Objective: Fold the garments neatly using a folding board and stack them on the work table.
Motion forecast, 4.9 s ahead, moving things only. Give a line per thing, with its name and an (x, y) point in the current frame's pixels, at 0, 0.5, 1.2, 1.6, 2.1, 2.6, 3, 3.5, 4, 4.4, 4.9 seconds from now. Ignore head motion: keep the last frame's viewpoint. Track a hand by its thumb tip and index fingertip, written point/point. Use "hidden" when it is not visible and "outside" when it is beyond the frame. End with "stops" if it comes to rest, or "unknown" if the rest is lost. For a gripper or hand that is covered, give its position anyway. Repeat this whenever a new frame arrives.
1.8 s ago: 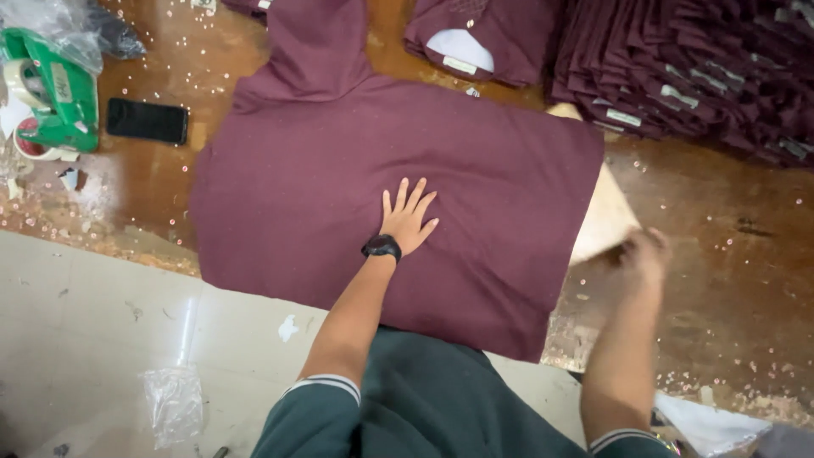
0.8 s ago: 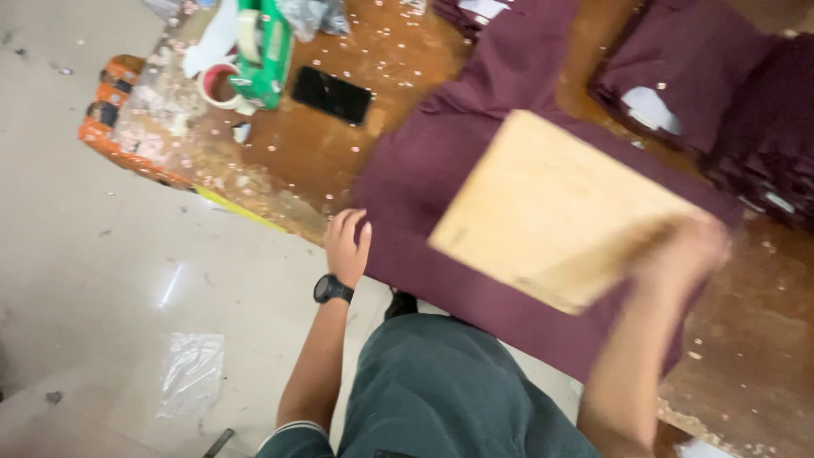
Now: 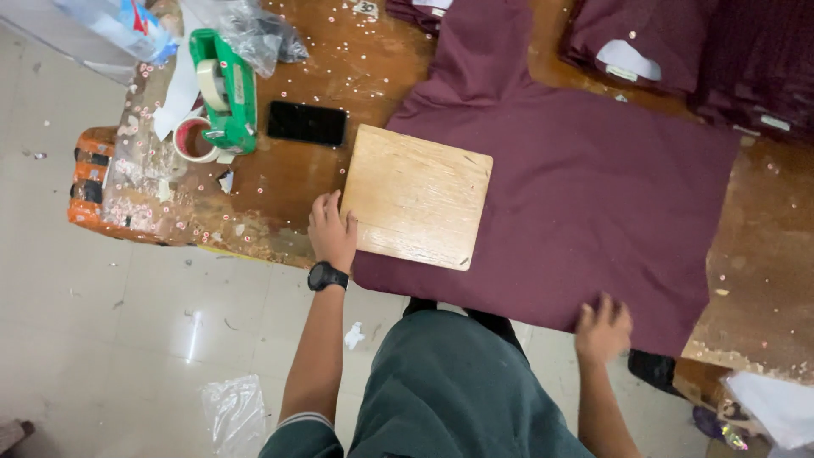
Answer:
wooden folding board: (416, 197) (353, 195) stops
maroon shirt: (547, 197) (563, 230) (565, 228) (598, 263) (600, 201) (589, 175) (598, 143) (592, 134) (568, 207) (564, 234) (592, 241)
left hand: (351, 216)/(342, 194) (492, 207)/(500, 205) (392, 306)/(378, 285) (384, 321)/(374, 310) (437, 193)/(425, 174) (487, 238)/(490, 218) (455, 74)/(437, 65) (447, 93)/(440, 99) (428, 203)/(419, 190) (511, 247)/(513, 224) (573, 269)/(574, 246)
right hand: (586, 307)/(604, 298) (618, 337)/(641, 335) (613, 335)/(596, 327) (680, 382)/(676, 373) (636, 280)/(654, 274) (650, 264)/(670, 259) (687, 145)/(699, 126) (704, 166)/(712, 154) (661, 276)/(684, 260) (598, 267)/(615, 248) (654, 270)/(656, 254)

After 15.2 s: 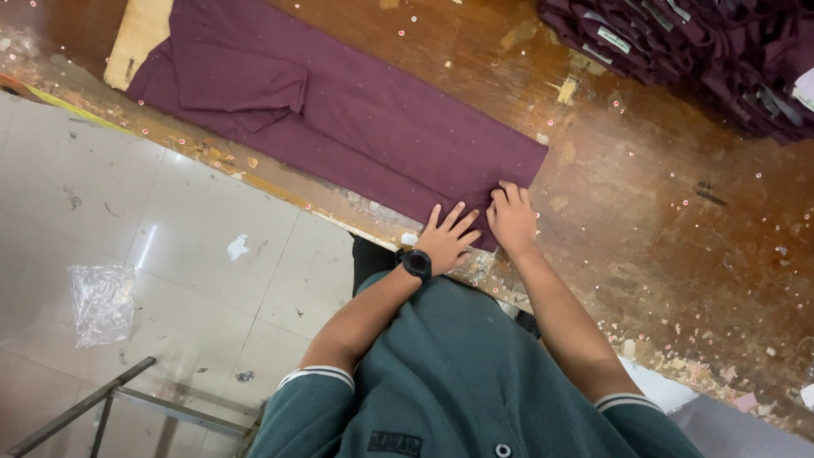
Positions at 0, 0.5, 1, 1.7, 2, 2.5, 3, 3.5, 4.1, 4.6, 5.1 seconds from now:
wooden folding board: (139, 39) (139, 39) (139, 39) (139, 39) (139, 39) (139, 39) (139, 39) (139, 39) (139, 39) outside (206, 115)
maroon shirt: (336, 114) (335, 113) (334, 115) (332, 115) (337, 120) (338, 121) (297, 104) (268, 92) (173, 41) (128, 11) (184, 37)
left hand: (467, 254)/(478, 232) (466, 254)/(480, 232) (467, 254)/(479, 232) (468, 247)/(482, 218) (466, 230)/(478, 205) (460, 234)/(480, 208) (353, 165)/(353, 166) (366, 200)/(346, 161) (143, 82)/(167, 90) (39, 28)/(47, 47) (178, 149)/(173, 137)
right hand: (495, 205)/(496, 197) (495, 204)/(495, 197) (495, 204)/(495, 197) (518, 154)/(528, 140) (514, 147)/(528, 129) (509, 155)/(517, 146) (414, 145)/(393, 124) (390, 137)/(383, 133) outside outside (294, 54)/(268, 36)

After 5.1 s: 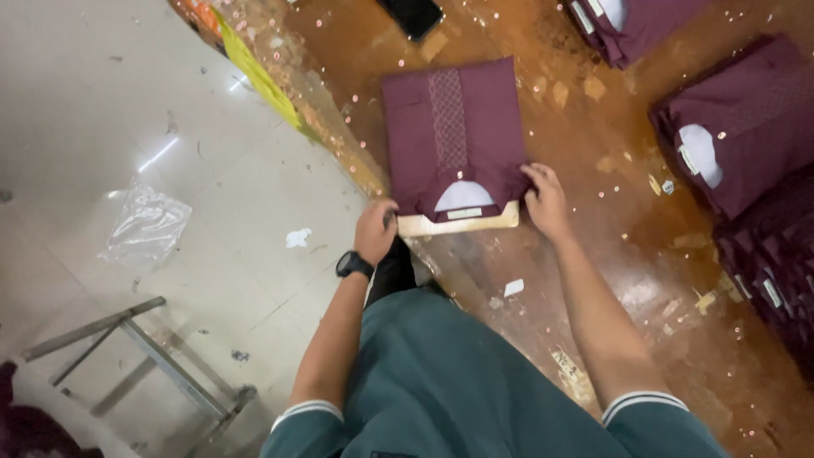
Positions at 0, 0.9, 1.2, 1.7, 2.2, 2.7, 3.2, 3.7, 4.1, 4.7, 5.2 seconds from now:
wooden folding board: (458, 223) (460, 223) (465, 221) (464, 218) (541, 320) (620, 240) stops
maroon shirt: (454, 137) (451, 138) (461, 128) (462, 129) (468, 127) (456, 125) (463, 155) (502, 175) (487, 188) (537, 314) (585, 379)
left hand: (393, 215)/(396, 206) (391, 181)/(380, 175) (440, 119)/(443, 96) (464, 109)/(472, 88) (455, 113)/(462, 86) (404, 150)/(387, 140) (420, 136)/(413, 128) (461, 146)/(458, 135) (440, 162)/(438, 151) (501, 283)/(503, 267) (579, 349)/(584, 330)
right hand: (531, 191)/(521, 170) (528, 192)/(538, 181) (478, 228)/(474, 226) (468, 219)/(464, 219) (574, 369)/(573, 375) (543, 156)/(560, 154) (496, 199)/(500, 202) (523, 221)/(549, 219) (515, 241)/(553, 228) (554, 383)/(579, 374) (600, 440)/(614, 421)

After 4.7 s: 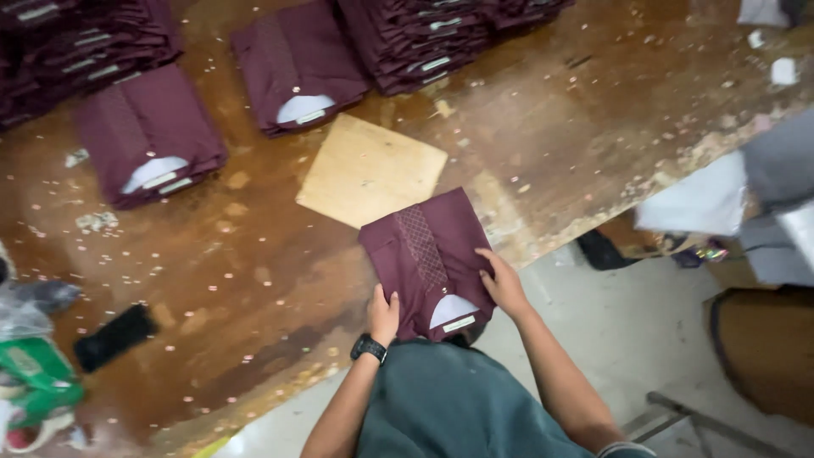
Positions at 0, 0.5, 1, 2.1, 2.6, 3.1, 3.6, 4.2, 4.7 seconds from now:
maroon shirt: (429, 265) (485, 241) outside outside outside hidden hidden hidden hidden
left hand: (393, 293)/(382, 285) (447, 249)/(437, 236) outside outside (427, 186)/(411, 173) (448, 397)/(426, 404) outside outside outside
right hand: (482, 272)/(476, 249) (534, 248)/(519, 230) outside outside (460, 164)/(455, 160) (428, 396)/(419, 402) outside outside outside

